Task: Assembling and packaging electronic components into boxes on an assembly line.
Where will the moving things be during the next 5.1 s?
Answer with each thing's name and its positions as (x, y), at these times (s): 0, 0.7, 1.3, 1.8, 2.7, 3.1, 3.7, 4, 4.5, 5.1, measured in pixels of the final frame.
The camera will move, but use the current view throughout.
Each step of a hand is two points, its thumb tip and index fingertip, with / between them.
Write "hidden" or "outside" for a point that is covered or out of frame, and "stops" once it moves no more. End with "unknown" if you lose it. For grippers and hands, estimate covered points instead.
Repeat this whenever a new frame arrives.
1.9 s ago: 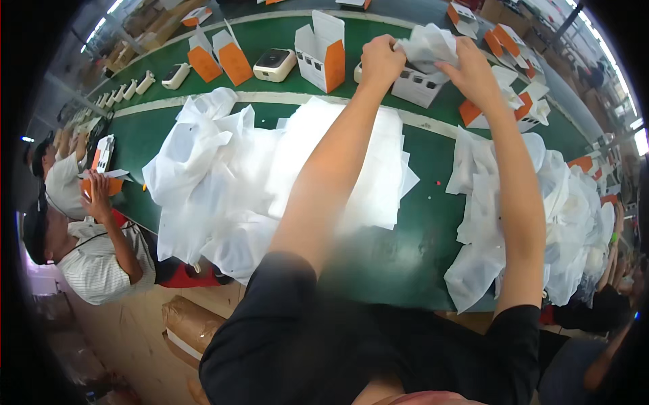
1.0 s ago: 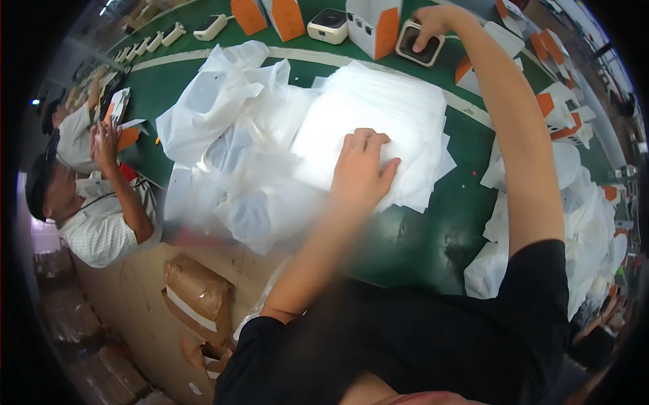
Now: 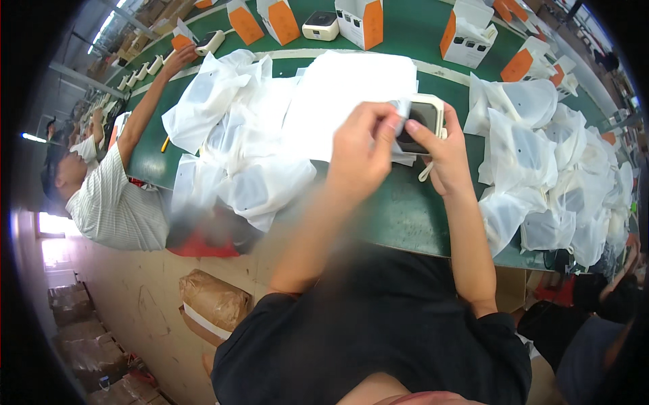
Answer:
cream portable speaker: (419, 125) (464, 59) outside hidden hidden hidden hidden hidden hidden hidden
cream portable speaker: (320, 25) (320, 25) (320, 25) (349, 23) outside (404, 80) (410, 84) (387, 99) (408, 89) (417, 85)
white protective bag: (401, 122) (464, 58) outside outside (429, 16) stops
white protective bag: hidden hidden hidden hidden (372, 100) (365, 93) (368, 97) (362, 102) (378, 87) (391, 91)
orange and white box: (360, 23) (360, 23) (390, 29) (497, 40) stops
left hand: (395, 123)/(390, 115) (466, 53)/(459, 57) outside/(374, 2) (389, 123)/(376, 106) (366, 93)/(363, 90) (364, 87)/(359, 83) (368, 96)/(365, 89) (362, 90)/(361, 84) (392, 101)/(385, 109) (412, 131)/(412, 132)
right hand: (414, 123)/(420, 103) (431, 75)/(444, 52) (399, 17)/outside (355, 10)/outside outside (435, 99)/(424, 83) (452, 98)/(432, 85) (419, 102)/(406, 94) (414, 100)/(433, 84) (426, 99)/(442, 87)

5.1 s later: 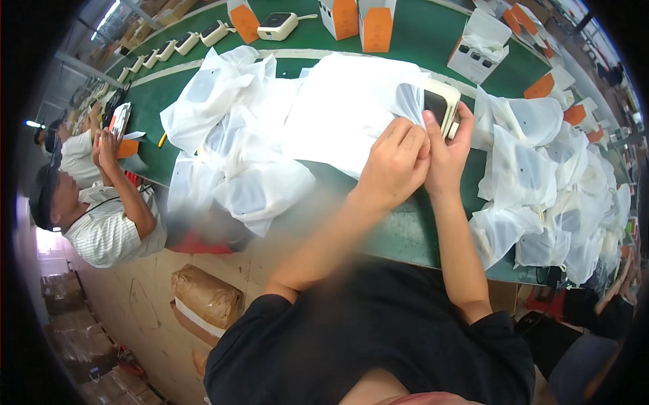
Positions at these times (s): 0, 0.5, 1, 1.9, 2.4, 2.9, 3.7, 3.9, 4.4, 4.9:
cream portable speaker: (431, 106) (396, 105) (389, 103) outside (470, 10) (482, 23) (491, 29) (469, 42) hidden hidden
white protective bag: (401, 104) (386, 117) (389, 119) outside (475, 11) (483, 22) (491, 28) (470, 40) hidden hidden
orange and white box: (376, 28) (376, 28) (376, 28) (436, 38) (462, 47) (472, 56) (478, 55) (462, 54) (513, 60) (513, 60)
orange and white box: (340, 18) (340, 18) (340, 18) (340, 18) (340, 18) (340, 18) (340, 18) (340, 18) (436, 21) (427, 33)
left hand: (418, 146)/(419, 148) (381, 108)/(382, 120) (372, 96)/(372, 108) (437, 39)/(428, 31) (446, 16)/(437, 14) (461, 31)/(455, 32) (466, 31)/(463, 39) (450, 30)/(446, 35) (377, 129)/(373, 121) (378, 146)/(361, 127)
right hand: (434, 115)/(451, 102) (406, 101)/(406, 100) (408, 92)/(405, 111) outside (474, 22)/(495, 7) (487, 37)/(497, 15) (503, 47)/(498, 26) (484, 64)/(473, 46) (449, 16)/(450, 8) (451, 43)/(437, 31)

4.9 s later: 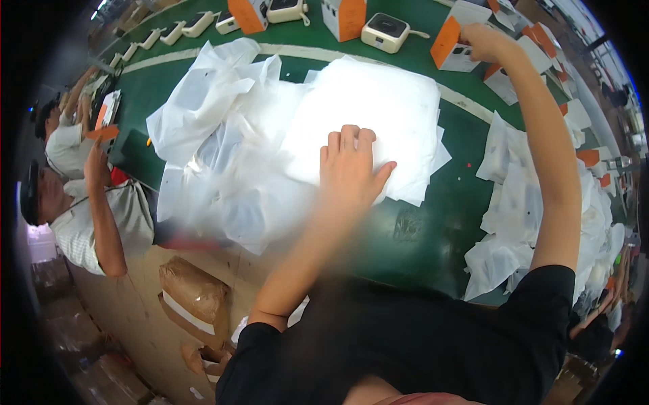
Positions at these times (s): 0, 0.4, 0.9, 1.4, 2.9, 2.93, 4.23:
cream portable speaker: (385, 31) (404, 34) (423, 45) (439, 186) (563, 67) (558, 67) hidden
cream portable speaker: (285, 10) (285, 10) (285, 10) (285, 10) (285, 10) (285, 10) (371, 23)
white protective bag: hidden hidden (388, 143) (400, 142) (544, 55) (543, 57) hidden
orange and white box: (456, 46) (494, 57) (494, 57) (494, 57) (517, 96) (518, 94) (560, 131)
left hand: (388, 164)/(372, 142) (396, 169)/(386, 153) (392, 152)/(390, 148) (388, 132)/(389, 133) (510, 55)/(502, 53) (509, 54)/(501, 52) (383, 162)/(369, 145)
right hand: (474, 56)/(462, 40) (393, 21)/(402, 8) (413, 42)/(411, 21) (442, 160)/(433, 133) (547, 65)/(549, 56) (545, 70)/(549, 60) (358, 12)/(368, 16)

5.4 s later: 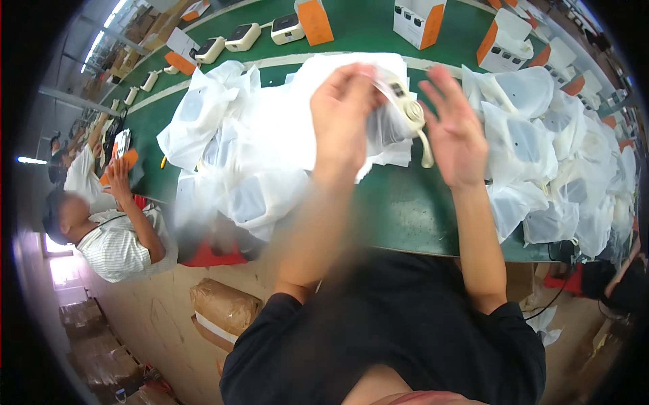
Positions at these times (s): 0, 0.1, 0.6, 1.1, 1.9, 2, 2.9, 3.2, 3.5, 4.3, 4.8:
cream portable speaker: (398, 109) (399, 96) outside (427, 5) hidden hidden hidden hidden hidden hidden hidden
cream portable speaker: (287, 28) (287, 28) (287, 28) (287, 28) (317, 17) (316, 21) (331, 46) (440, 89) (385, 120) (389, 97) outside
white protective bag: (385, 119) (387, 109) outside (429, 6) hidden hidden hidden (479, 28) (479, 28) (479, 28) hidden
white protective bag: hidden hidden hidden hidden (358, 107) (352, 103) (325, 114) (346, 113) (348, 126) (392, 95) outside
orange and white box: (419, 22) (419, 22) (433, 26) (433, 36) (473, 37) (473, 37) (473, 37) (473, 37) (473, 37) (473, 37) hidden
left hand: (379, 78)/(384, 75) (365, 60)/(372, 57) outside (419, 15)/(419, 11) (375, 126)/(369, 116) (378, 127)/(372, 117) (333, 102)/(333, 96) (342, 97)/(344, 93) (350, 100)/(353, 96) (382, 68)/(393, 68) outside
right hand: (427, 126)/(431, 73) (442, 132)/(455, 76) outside (440, 17)/outside (325, 11)/(308, 2) (320, 15)/(301, 6) (403, 32)/(392, 26) (484, 106)/(462, 84) (407, 114)/(397, 101) (400, 130)/(399, 97) (457, 10)/outside

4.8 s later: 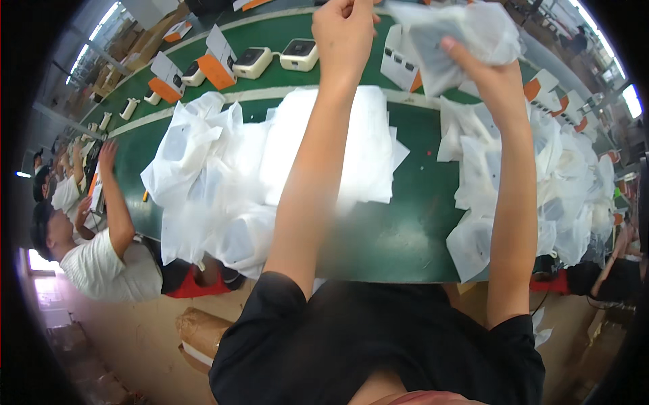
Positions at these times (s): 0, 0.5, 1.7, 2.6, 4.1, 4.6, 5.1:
cream portable speaker: (451, 46) (418, 57) hidden hidden hidden hidden hidden
cream portable speaker: (299, 55) (299, 55) (387, 98) (351, 130) (289, 24) hidden hidden
cream portable speaker: (253, 62) (253, 62) (253, 62) (253, 62) (253, 62) (341, 51) (404, 77)
white protective bag: (461, 43) (415, 49) (435, 68) (435, 68) hidden hidden hidden
white protective bag: hidden hidden (334, 154) (337, 132) (280, 22) (305, 34) (305, 34)
orange and white box: (402, 63) (408, 73) (437, 70) stops
orange and white box: (218, 65) (218, 65) (218, 65) (218, 65) (298, 57) (307, 52) (307, 52)
left hand: outside/(377, 16) (400, 37)/(394, 37) (333, 142)/(331, 139) (399, 97)/(398, 94) (271, 36)/(275, 41) (318, 49)/(307, 45) (334, 139)/(331, 141)
right hand: (446, 49)/(455, 30) (421, 76)/(419, 59) (421, 90)/(397, 83) (372, 167)/(366, 128) (305, 41)/(289, 31) (342, 48)/(358, 54) (427, 62)/(422, 57)

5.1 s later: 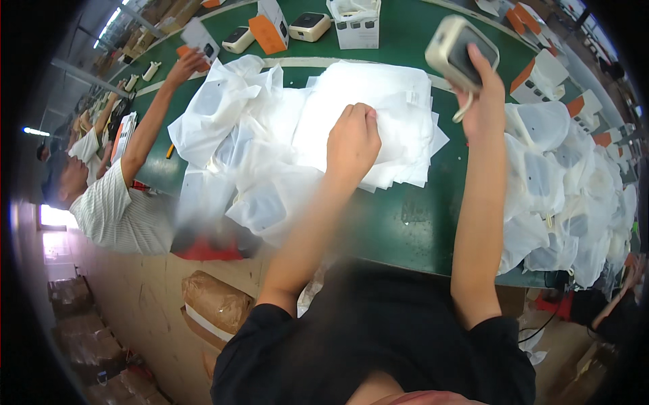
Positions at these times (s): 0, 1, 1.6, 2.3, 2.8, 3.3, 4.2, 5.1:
cream portable speaker: (462, 55) (425, 139) (418, 140) (421, 122) (424, 106) (460, 105) (504, 62) (456, 154)
white protective bag: (380, 116) (389, 135) (392, 141) (391, 101) (399, 102) (457, 113) (504, 67) (454, 149)
orange and white box: (269, 30) (269, 30) (269, 30) (269, 30) (269, 30) (269, 30) (373, 40) (438, 159)
left hand: (372, 114)/(369, 116) (379, 116)/(378, 118) (396, 132)/(396, 135) (416, 142)/(404, 133) (382, 75)/(384, 87) (464, 53)/(469, 68) (337, 14)/(325, 12) (413, 145)/(411, 119)
right hand: (474, 51)/(468, 46) (405, 149)/(431, 112) (405, 151)/(416, 105) (433, 110)/(426, 88) (420, 89)/(416, 98) (432, 120)/(455, 95) (505, 68)/(501, 53) (468, 178)/(456, 140)

